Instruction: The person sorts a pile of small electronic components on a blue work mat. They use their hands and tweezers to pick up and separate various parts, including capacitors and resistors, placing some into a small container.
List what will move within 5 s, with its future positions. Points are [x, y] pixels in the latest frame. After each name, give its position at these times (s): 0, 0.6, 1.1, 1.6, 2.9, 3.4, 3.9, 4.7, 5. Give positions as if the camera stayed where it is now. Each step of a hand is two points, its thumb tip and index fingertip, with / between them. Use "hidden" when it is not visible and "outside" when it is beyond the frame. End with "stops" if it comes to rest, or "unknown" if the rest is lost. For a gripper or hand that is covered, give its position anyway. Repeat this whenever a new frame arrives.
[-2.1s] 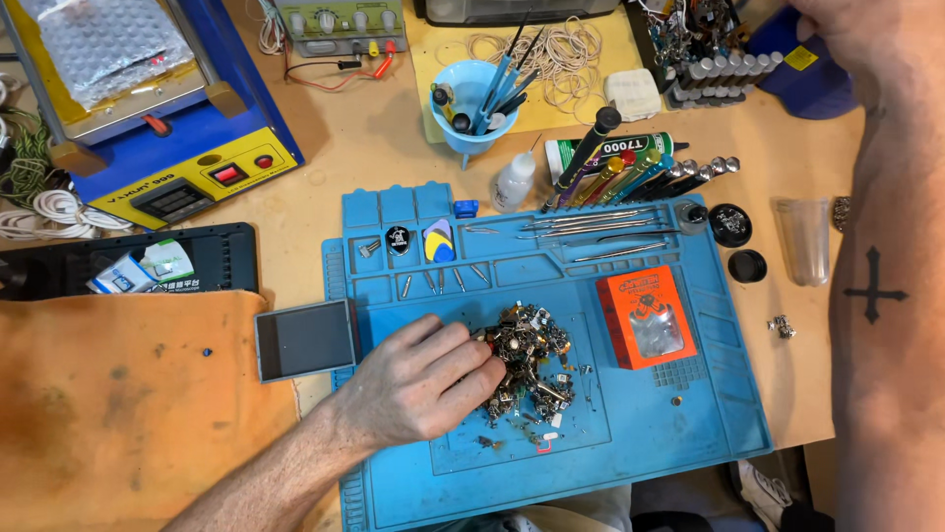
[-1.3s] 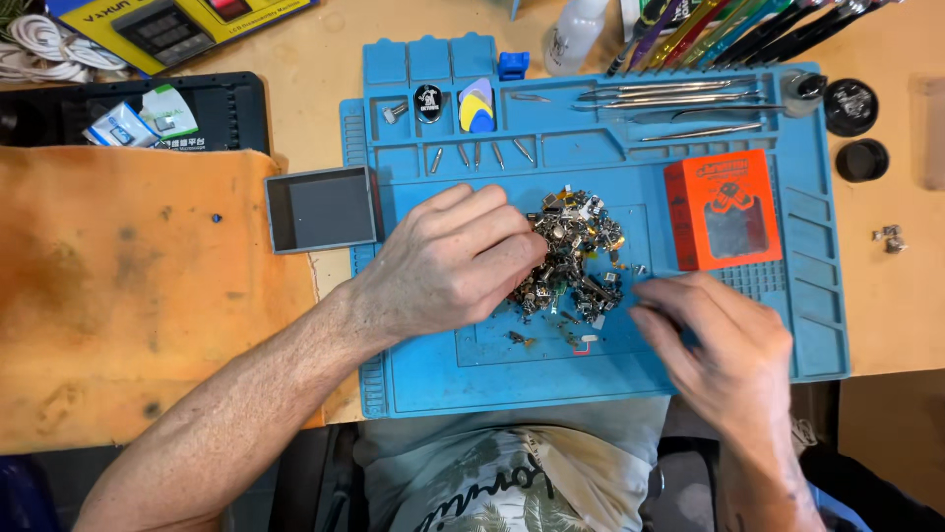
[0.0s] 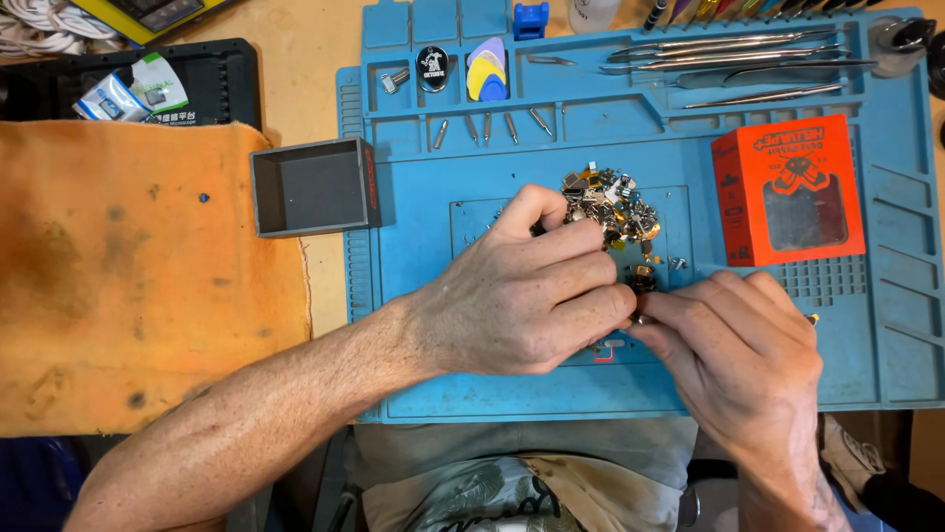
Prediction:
pointed metal tool tip: hidden hidden hidden hidden hidden hidden [652, 351] [704, 335] [685, 367]
pile of small electronic components: [608, 229] [603, 229] [609, 219] [604, 222] [579, 240] [579, 245] [574, 216] stops
left hand: [633, 290]/[589, 314] [646, 330]/[588, 342] [644, 315]/[614, 328] [632, 292]/[608, 336] [639, 367]/[590, 380] [631, 368]/[580, 363] [649, 371]/[668, 348] [712, 380]/[708, 346] [723, 434]/[745, 384]
right hand: [630, 329]/[647, 315] [642, 330]/[655, 339] [643, 331]/[648, 310] [658, 328]/[669, 363] [663, 339]/[636, 311] [653, 350]/[628, 358] [676, 387]/[675, 402] [714, 386]/[699, 416] [697, 380]/[708, 424]

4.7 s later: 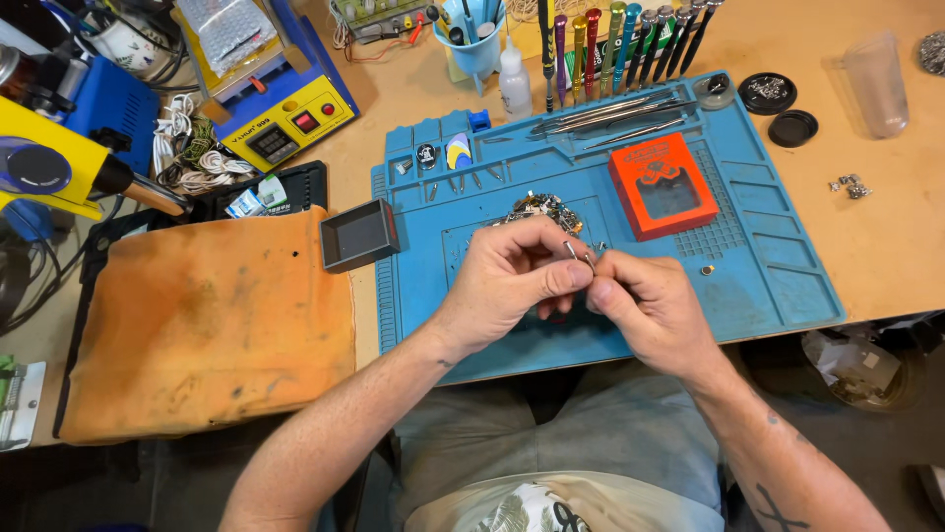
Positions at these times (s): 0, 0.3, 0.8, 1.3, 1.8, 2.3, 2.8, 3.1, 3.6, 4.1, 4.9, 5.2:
pointed metal tool tip: [580, 257] [576, 281] [562, 262] [542, 256] [577, 290] [595, 291] [591, 296] [568, 298] [565, 296] [553, 274] [729, 220] [722, 227]
stained orange cloth: [211, 325] [211, 325] [211, 325] [211, 325] [211, 325] [211, 325] [234, 332] [243, 325] [236, 326] [215, 302] stops
pile of small electronic components: [539, 216] [539, 216] [539, 216] [539, 216] [539, 216] [539, 216] [539, 216] [539, 216] [539, 216] [539, 216] [517, 247] [511, 247]
left hand: [588, 281]/[590, 268] [590, 304]/[598, 272] [550, 282]/[551, 264] [524, 279]/[527, 264] [554, 299]/[563, 284] [264, 264]/[247, 242] [128, 312]/[85, 307] [101, 306]/[92, 323] [75, 321]/[72, 337] [252, 266]/[246, 269] [472, 242]/[455, 247] [468, 250]/[467, 235]
right hand: [590, 285]/[603, 323] [599, 300]/[622, 338] [560, 305]/[574, 325] [556, 313]/[568, 330] [588, 329]/[579, 292] [614, 291]/[602, 284] [611, 295]/[602, 287] [589, 294]/[580, 293] [586, 291]/[580, 293] [561, 281]/[567, 288] [749, 232]/[754, 240] [739, 236]/[752, 237]

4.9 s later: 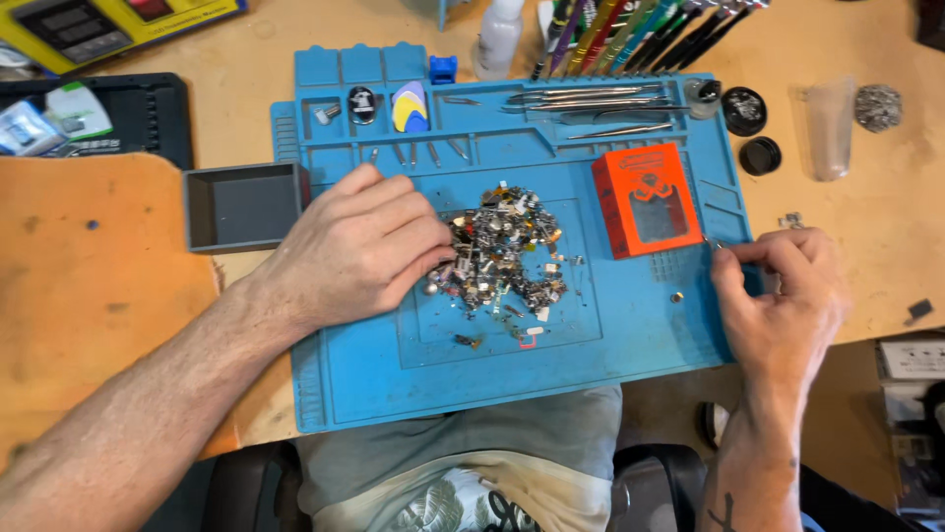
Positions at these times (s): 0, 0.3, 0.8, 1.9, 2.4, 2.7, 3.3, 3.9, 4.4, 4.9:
pointed metal tool tip: [715, 245] [702, 247] [700, 259] stops
thin silver wire: hidden hidden hidden [482, 241] [474, 219] [497, 218] [564, 198] [570, 246] [534, 283] [477, 290]
pile of small electronic components: [499, 248] [494, 247] [497, 245] [441, 279] [356, 281] stops
left hand: [461, 248]/[436, 250] [446, 251]/[451, 234] [449, 269]/[437, 264] [462, 253]/[458, 261] [453, 237]/[458, 249] [459, 239]/[468, 246] [454, 233]/[457, 249] [451, 278]/[440, 300] [445, 307]/[442, 329] [441, 281]/[460, 324]
right hand: [726, 259]/[730, 269] [710, 258]/[723, 262] [554, 278]/[547, 258] [502, 234]/[509, 223] [489, 241]/[487, 211] [530, 217]/[545, 240] [741, 147]/[718, 162] unknown

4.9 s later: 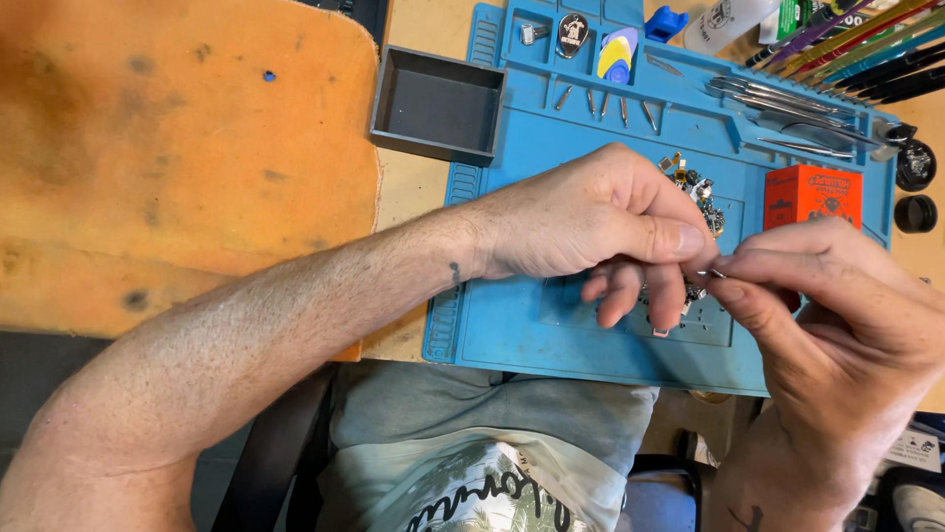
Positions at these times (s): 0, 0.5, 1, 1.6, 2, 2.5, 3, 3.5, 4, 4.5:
thin silver wire: [713, 272] [727, 271] [720, 261] [742, 259] [781, 249] [747, 265] [703, 279] outside hidden hidden
pile of small electronic components: [687, 207] [687, 207] [687, 207] [687, 207] [687, 207] [687, 207] [687, 207] [687, 207] [687, 207] [775, 232]
left hand: [708, 252]/[693, 302] [721, 293]/[721, 302] [721, 261]/[703, 296] [685, 208]/[661, 228] [676, 228]/[646, 239] [674, 244]/[662, 253] [704, 283]/[700, 292] [648, 235]/[643, 238] [608, 194]/[603, 189] [650, 191]/[642, 199]
right hand: [704, 272]/[729, 270] [713, 266]/[749, 263] [683, 280]/[700, 255] [791, 326]/[755, 320] [922, 301]/[893, 297] [808, 305]/[815, 307] [662, 303]/[655, 292] outside outside [760, 327]/[761, 330]

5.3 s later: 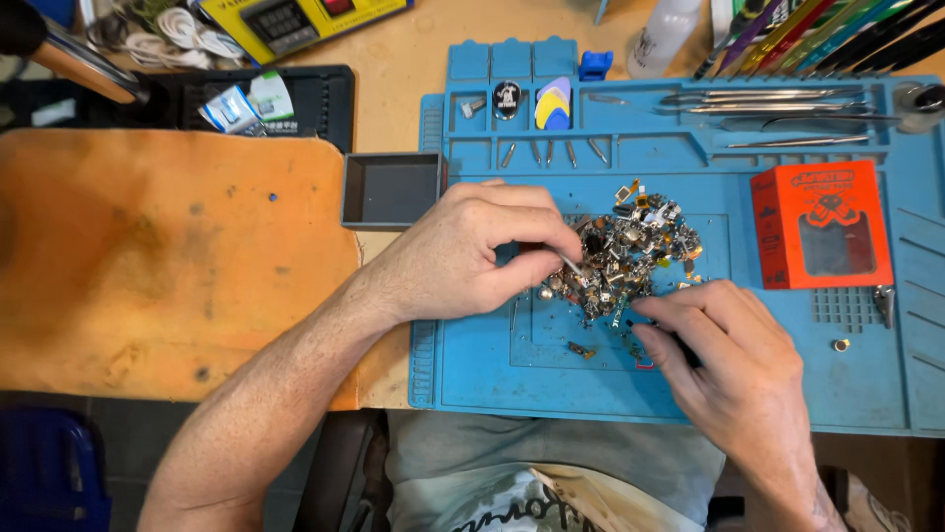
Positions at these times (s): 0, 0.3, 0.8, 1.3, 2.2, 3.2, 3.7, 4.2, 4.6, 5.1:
pile of small electronic components: [617, 256] [615, 262] [623, 270] [623, 270] [643, 250] [663, 280] [663, 280] [640, 272] [635, 249] [632, 256]
left hand: [559, 262]/[577, 270] [570, 261]/[573, 258] outside [687, 125]/[696, 119] [630, 296]/[618, 307] [634, 317]/[630, 320] [533, 258]/[542, 258] [596, 259]/[592, 261] [592, 282]/[603, 281] [566, 269]/[575, 280]
right hand: [642, 329]/[644, 317] [636, 334]/[635, 323] [642, 345]/[643, 338] [660, 318]/[658, 323] [644, 363]/[653, 327] [896, 431]/[880, 435] outside [938, 430]/[927, 392] [666, 322]/[659, 298] [682, 316]/[661, 294]

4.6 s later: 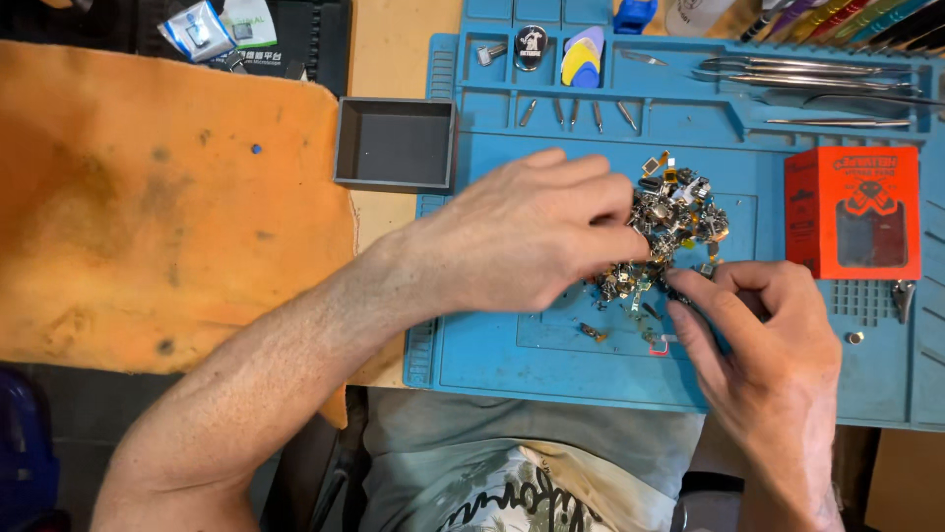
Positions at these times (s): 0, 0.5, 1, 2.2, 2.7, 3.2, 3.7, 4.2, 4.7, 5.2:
pile of small electronic components: [657, 229] [655, 237] [638, 240] [618, 239] [618, 239] [623, 234] [623, 233] [634, 236] [611, 236] [634, 237]
small round metal nut: hidden hidden hidden hidden [541, 128] [529, 133] [518, 138] [506, 142] stops
left hand: [616, 263]/[628, 263] [583, 247]/[596, 259] [562, 252]/[581, 250] [562, 175]/[572, 186] [484, 143]/[510, 154] [528, 299]/[524, 274] [561, 222]/[546, 221] [555, 229]/[558, 234] [592, 187]/[581, 201] [546, 290]/[549, 285]
right hand: [683, 309]/[679, 284] [703, 304]/[684, 280] [718, 300]/[688, 282] [678, 307]/[681, 289] [683, 302]/[683, 282] [689, 311]/[735, 253] [682, 312]/[694, 279] stops

